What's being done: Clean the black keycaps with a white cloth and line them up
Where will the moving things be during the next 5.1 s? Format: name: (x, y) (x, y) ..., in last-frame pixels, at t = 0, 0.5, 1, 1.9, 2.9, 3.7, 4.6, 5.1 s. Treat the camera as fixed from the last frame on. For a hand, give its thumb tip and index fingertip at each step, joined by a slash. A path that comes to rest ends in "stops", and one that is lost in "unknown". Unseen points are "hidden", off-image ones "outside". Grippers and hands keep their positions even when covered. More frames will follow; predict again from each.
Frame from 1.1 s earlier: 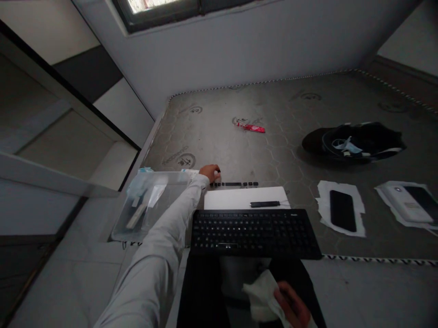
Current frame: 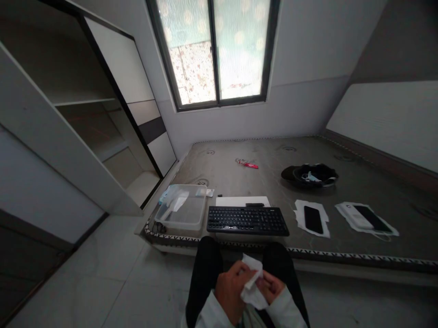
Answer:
white cloth: (253, 282) (259, 279) (253, 272) (257, 271) (249, 268) (248, 270) (257, 265) (262, 268)
small black keycap: (246, 273) (245, 272) (243, 270) hidden (233, 256) (236, 267) (214, 231) (215, 222)
left hand: (254, 283)/(260, 276) (249, 277)/(250, 276) (245, 273)/(245, 265) (255, 272)/(254, 265) (236, 257)/(238, 253) (244, 268)/(248, 265) (215, 231)/(214, 230) (215, 219)/(214, 221)
right hand: (256, 278)/(251, 273) (259, 276)/(254, 272) (254, 270)/(249, 270) (251, 273)/(250, 269) (253, 263)/(248, 260) (252, 261)/(249, 261) (260, 259)/(257, 259) (266, 264)/(263, 263)

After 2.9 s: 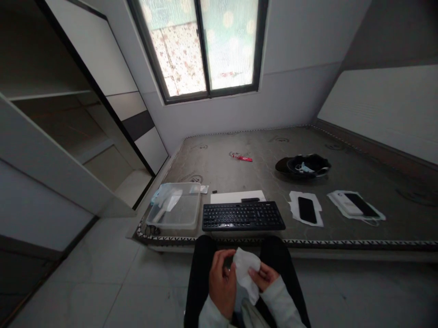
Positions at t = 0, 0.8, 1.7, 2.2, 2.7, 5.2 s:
white cloth: (246, 272) (246, 273) (255, 266) (260, 268) stops
small black keycap: (229, 261) (233, 273) (209, 232) (210, 221) (211, 221) hidden
left hand: (233, 263)/(235, 256) (241, 273)/(245, 270) (210, 231)/(209, 230) (210, 218)/(209, 220) stops
right hand: (250, 268)/(245, 262) (249, 265)/(246, 263) (257, 260)/(255, 259) (264, 263)/(261, 262) stops

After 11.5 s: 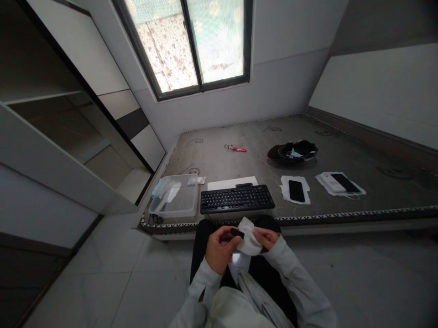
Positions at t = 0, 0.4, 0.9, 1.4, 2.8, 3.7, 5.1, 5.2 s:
white cloth: hidden (241, 236) (239, 238) (242, 234) (242, 239) (251, 244) (242, 241) (244, 239)
long black keycap: (237, 233) (239, 235) (237, 234) (238, 235) (236, 237) (229, 236) (224, 229) (216, 225)
left hand: (240, 237)/(238, 232) (237, 237)/(238, 231) (235, 236)/(232, 234) (240, 241)/(239, 234) (238, 241)/(235, 237) (226, 237)/(223, 236) (221, 229)/(220, 227) (217, 225)/(216, 221)

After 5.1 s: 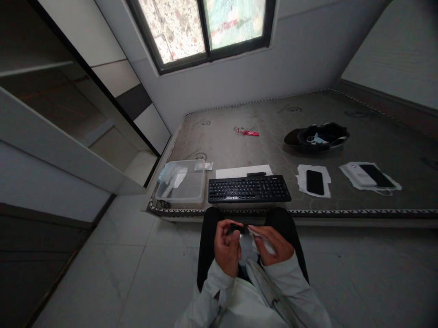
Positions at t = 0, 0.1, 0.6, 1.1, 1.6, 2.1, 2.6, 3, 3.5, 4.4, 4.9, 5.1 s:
white cloth: (261, 244) (262, 241) (249, 239) (248, 227) (250, 227) (257, 234) (254, 237) stops
long black keycap: (238, 229) (229, 221) (209, 192) (218, 205) (232, 220) (234, 222) stops
left hand: (236, 229)/(234, 225) (230, 222)/(228, 216) (211, 194)/(210, 191) (216, 205)/(217, 204) (227, 222)/(227, 219) (230, 225)/(229, 219) (234, 229)/(230, 221) stops
right hand: (259, 237)/(250, 230) (257, 235)/(249, 230) (244, 234)/(238, 234) (241, 220)/(238, 218) (238, 220)/(237, 218) (243, 223)/(239, 221) (244, 226)/(241, 230) stops

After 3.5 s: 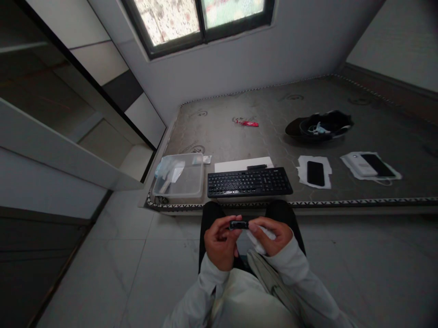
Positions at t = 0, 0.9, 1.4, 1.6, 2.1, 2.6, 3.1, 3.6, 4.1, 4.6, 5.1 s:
long black keycap: (239, 225) (239, 224) (239, 223) (239, 223) (239, 224) (230, 219) (208, 190) (211, 190) stops
left hand: (239, 228)/(234, 220) (238, 226)/(235, 217) (238, 227)/(234, 217) (238, 227)/(234, 217) (240, 227)/(235, 219) (229, 221)/(226, 211) (209, 192)/(210, 188) stops

